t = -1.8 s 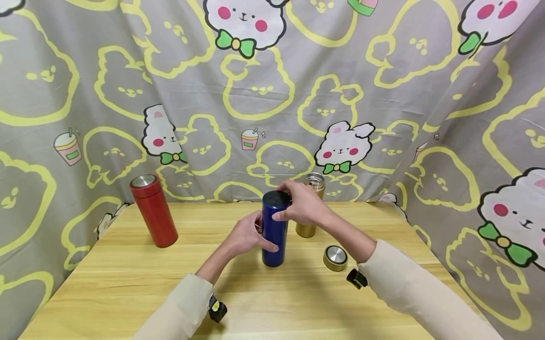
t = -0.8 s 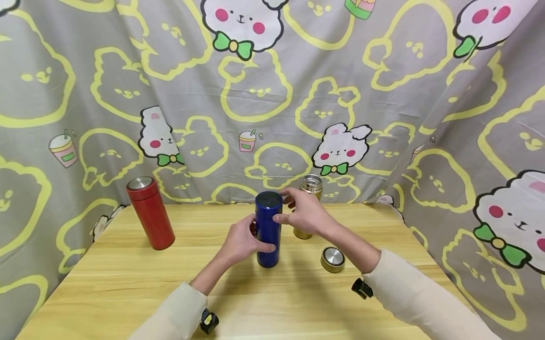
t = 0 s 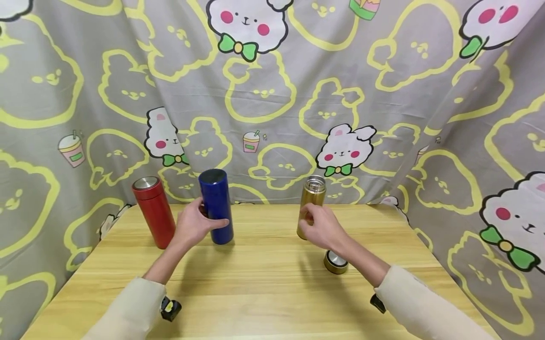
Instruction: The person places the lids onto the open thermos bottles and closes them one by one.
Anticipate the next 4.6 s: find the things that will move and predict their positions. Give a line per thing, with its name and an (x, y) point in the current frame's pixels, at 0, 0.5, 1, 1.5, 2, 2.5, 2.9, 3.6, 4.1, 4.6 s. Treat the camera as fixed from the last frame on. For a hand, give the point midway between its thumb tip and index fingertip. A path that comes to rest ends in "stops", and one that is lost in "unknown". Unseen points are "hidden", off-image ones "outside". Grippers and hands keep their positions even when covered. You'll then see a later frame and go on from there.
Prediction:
blue thermos bottle: (219, 214) (195, 215) stops
blue lid with black top: (213, 178) (187, 182) stops
gold lid with silver top: (336, 263) (336, 263) (336, 263) (336, 263) (336, 263) (336, 263) (336, 263) (333, 258) (334, 257) (339, 247)
left hand: (218, 213) (192, 213) (191, 211) (191, 212) (189, 234) (210, 245) (235, 245) (263, 245) (267, 245) (282, 231)
right hand: (302, 218) (306, 225) (309, 228) (310, 228) (315, 231) (323, 239) (328, 252) (331, 262) (331, 260) (336, 249)

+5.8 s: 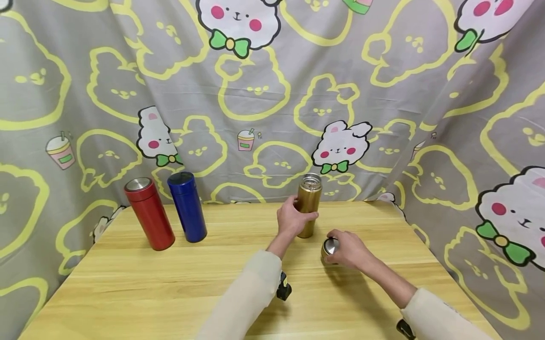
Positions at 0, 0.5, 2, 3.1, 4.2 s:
gold thermos bottle: (307, 205) (303, 209) (271, 229) stops
gold lid with silver top: (330, 248) (332, 249) (323, 248) (317, 222) (281, 187)
left hand: (310, 206) (306, 210) (273, 233) stops
right hand: (327, 251) (330, 251) (323, 247) (315, 223) (278, 187)

